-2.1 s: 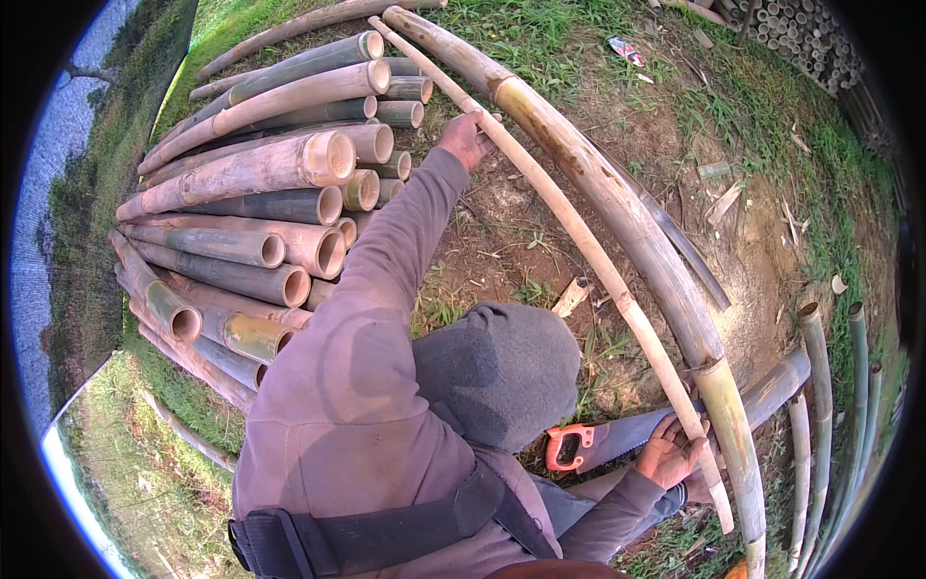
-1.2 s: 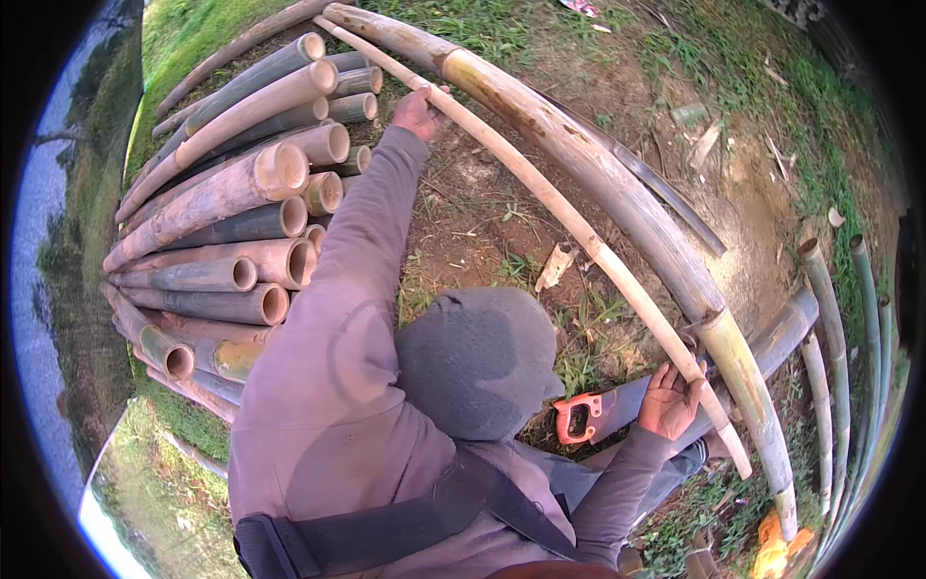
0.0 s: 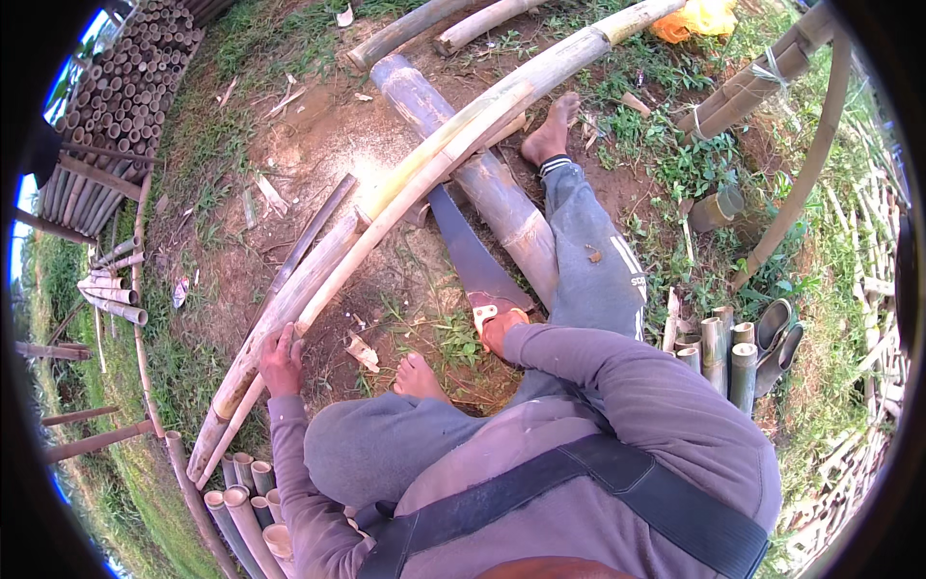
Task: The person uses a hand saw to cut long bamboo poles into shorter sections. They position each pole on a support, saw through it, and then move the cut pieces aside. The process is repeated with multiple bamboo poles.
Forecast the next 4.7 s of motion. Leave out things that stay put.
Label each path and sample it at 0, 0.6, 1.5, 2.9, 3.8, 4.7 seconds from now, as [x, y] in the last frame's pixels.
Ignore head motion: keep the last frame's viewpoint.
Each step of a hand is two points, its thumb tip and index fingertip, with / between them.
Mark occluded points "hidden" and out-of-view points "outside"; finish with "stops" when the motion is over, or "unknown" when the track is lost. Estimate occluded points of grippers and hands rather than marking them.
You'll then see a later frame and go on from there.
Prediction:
thin pale bamboo stick: [352, 261] [354, 248] [344, 268] [395, 336] stops
thick yellowish bamboo pole: [340, 239] [340, 239] [340, 239] [367, 240] [334, 296] [326, 284]
hand saw with orange handle: [480, 278] [601, 268] [608, 133] [614, 121] [554, 174] [547, 170]
left hand: [298, 346]/[289, 325] [297, 340]/[289, 320] [296, 345]/[290, 322] [335, 299]/[310, 250] [296, 378]/[268, 334] [273, 355]/[292, 357]
right hand: [497, 345]/[497, 338] [652, 316]/[659, 293] [641, 168]/[642, 166] [643, 152]/[644, 157] [592, 214]/[598, 218] [589, 193]/[587, 174]

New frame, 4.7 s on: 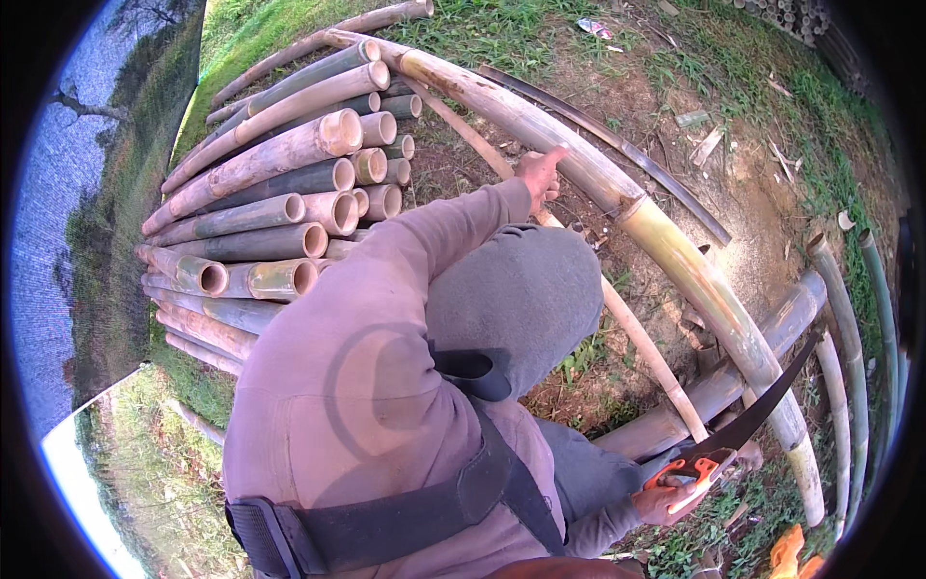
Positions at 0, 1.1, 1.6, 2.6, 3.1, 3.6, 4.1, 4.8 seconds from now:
thick yellowish bamboo pole: [608, 185] [608, 188] [594, 183] [642, 217] [639, 217] stops
hand saw with orange handle: [723, 446] [742, 434] [723, 431] [724, 429] [715, 441] [719, 431] [738, 413] [688, 461]
left hand: [572, 145]/[561, 160] [560, 130]/[551, 147] [530, 98]/[527, 111] [640, 253]/[673, 218] [641, 249]/[671, 219] [635, 251]/[671, 220] [641, 247]/[679, 218] [635, 253]/[673, 222]
right hand: [700, 484]/[710, 478] [708, 462]/[741, 465] [693, 489]/[711, 478] [698, 475]/[716, 466] [688, 492]/[706, 483] [691, 482]/[706, 475] [717, 456]/[724, 450] [654, 514]/[672, 504]

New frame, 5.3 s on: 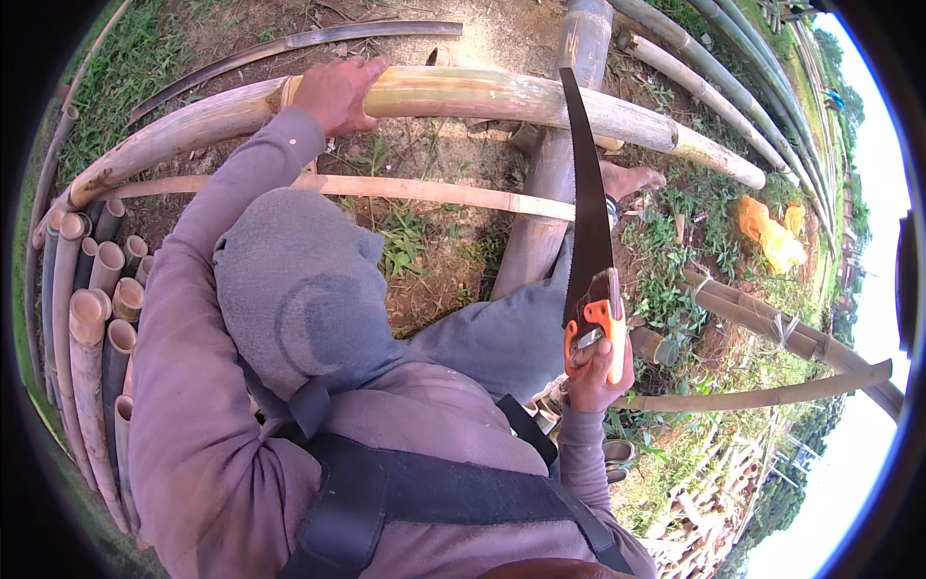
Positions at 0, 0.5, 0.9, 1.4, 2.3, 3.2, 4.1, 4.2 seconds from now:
hand saw with orange handle: [592, 258] [594, 126] [609, 260] [590, 115] [594, 144] [593, 131] [585, 244] [583, 216]
right hand: [608, 340]/[613, 313] [614, 179]/[619, 166] [632, 351]/[625, 352] [600, 173]/[600, 173] [603, 201]/[602, 205] [601, 198]/[601, 204] [595, 307]/[593, 308] [597, 282]/[594, 284]

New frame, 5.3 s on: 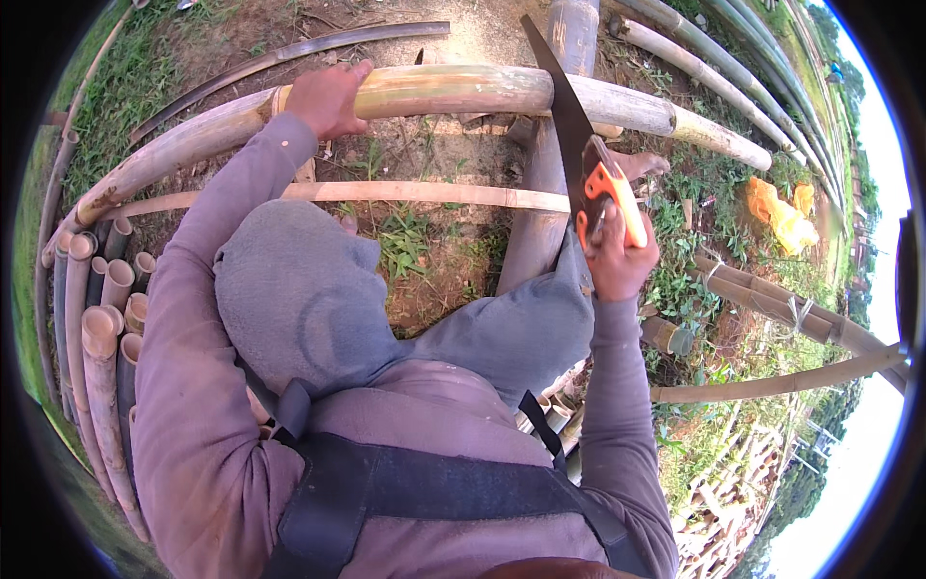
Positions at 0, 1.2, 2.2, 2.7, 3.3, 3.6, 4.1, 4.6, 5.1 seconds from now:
thick yellowish bamboo pole: [340, 96] [342, 91] [337, 94] [335, 96] [302, 95] [308, 108] [326, 91] [303, 98] [314, 97]
hand saw with orange handle: [582, 148] [574, 104] [568, 110] [576, 130] [576, 130] [576, 130] [576, 130] [576, 130] [573, 117]
left hand: [357, 122]/[369, 67] [358, 117]/[370, 62] [359, 122]/[362, 70] [364, 96]/[364, 64] [311, 122]/[324, 61] [308, 145]/[333, 74] [333, 126]/[349, 61] [296, 140]/[323, 64] [326, 126]/[329, 68]
right hand: [612, 201]/[611, 204] [589, 145]/[590, 151] [577, 152]/[578, 161] [588, 260]/[613, 251] [490, 379]/[505, 361] [504, 369]/[519, 349] [506, 353]/[520, 332] [610, 304]/[625, 292] [594, 149]/[596, 148]

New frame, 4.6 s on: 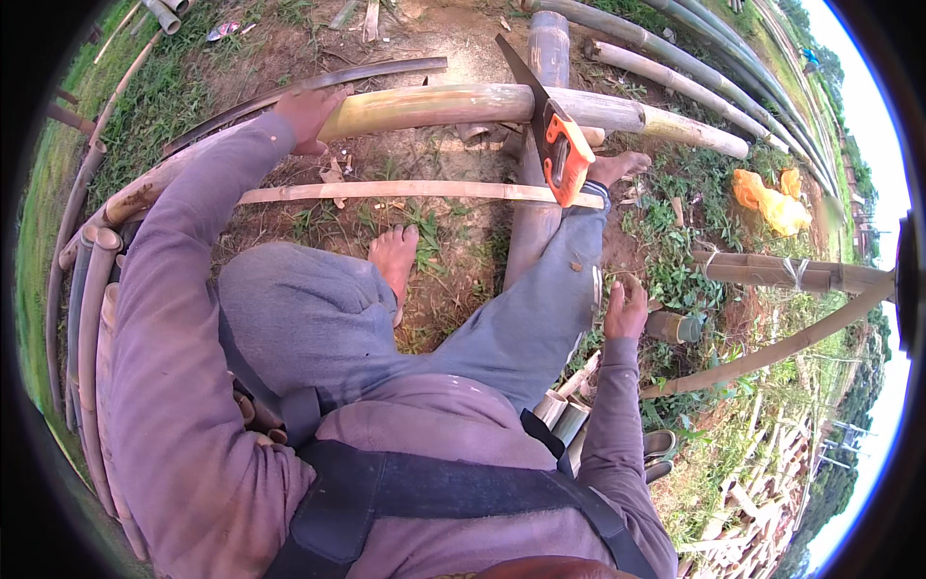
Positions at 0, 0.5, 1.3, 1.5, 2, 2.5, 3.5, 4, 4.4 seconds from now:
hand saw with orange handle: [550, 123] [545, 111] [578, 195] [548, 123] [550, 143] [558, 182] [567, 193] [570, 201] [544, 135]
left hand: [320, 154]/[341, 91] [344, 144]/[346, 95] [336, 146]/[341, 98] [342, 140]/[348, 91] [341, 145]/[347, 96] stops
right hand: [609, 286]/[622, 275] [567, 136]/[571, 139] [619, 245]/[616, 247] [583, 150]/[581, 161] [584, 179]/[583, 184] [595, 226]/[591, 229] [600, 241]/[600, 240] [605, 251]/[604, 256] [576, 172]/[577, 180]

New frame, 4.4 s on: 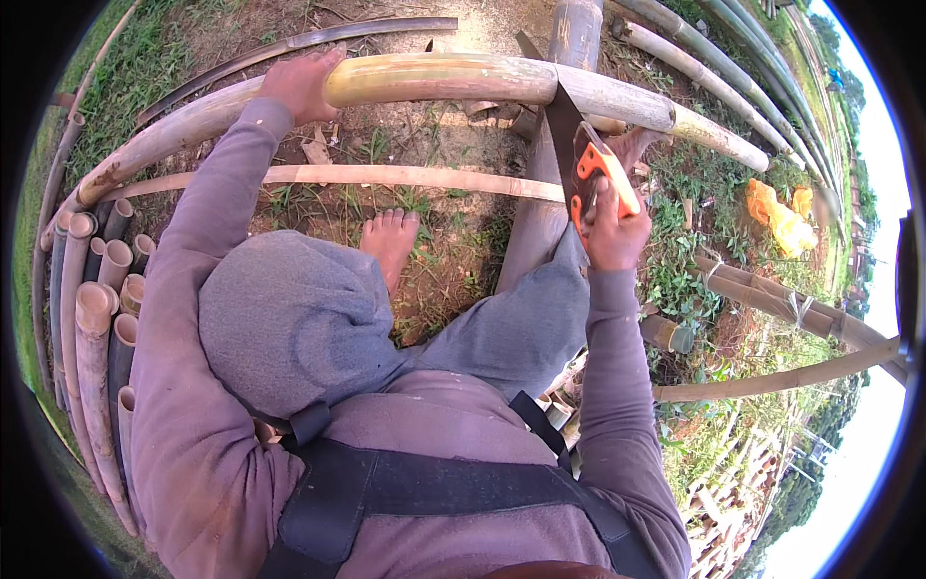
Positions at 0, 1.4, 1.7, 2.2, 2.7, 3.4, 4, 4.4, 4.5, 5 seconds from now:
thick yellowish bamboo pole: [321, 84] [332, 79] [320, 87] [318, 87] [319, 89] [291, 123] [277, 122] [257, 107] [256, 95] [228, 59]
hand saw with orange handle: [576, 138] [575, 105] [589, 215] [585, 198] [575, 149] [462, 110] [543, 83] [568, 71] [588, 58] [601, 70]
left hand: [328, 114]/[340, 55] [335, 106]/[350, 48] [328, 113]/[340, 55] [327, 112]/[340, 55] [330, 113]/[342, 60] [324, 132]/[320, 92] [310, 152]/[315, 95] [296, 134]/[301, 78] [290, 124]/[295, 63] [258, 80]/[267, 11]
right hand: [604, 184]/[603, 192] [593, 138]/[592, 147] [612, 269]/[612, 270] [614, 248]/[611, 252] [594, 191]/[594, 195] [456, 193]/[471, 179] [604, 131]/[587, 129] [616, 132]/[646, 130] [618, 129]/[657, 120] [620, 126]/[624, 119]

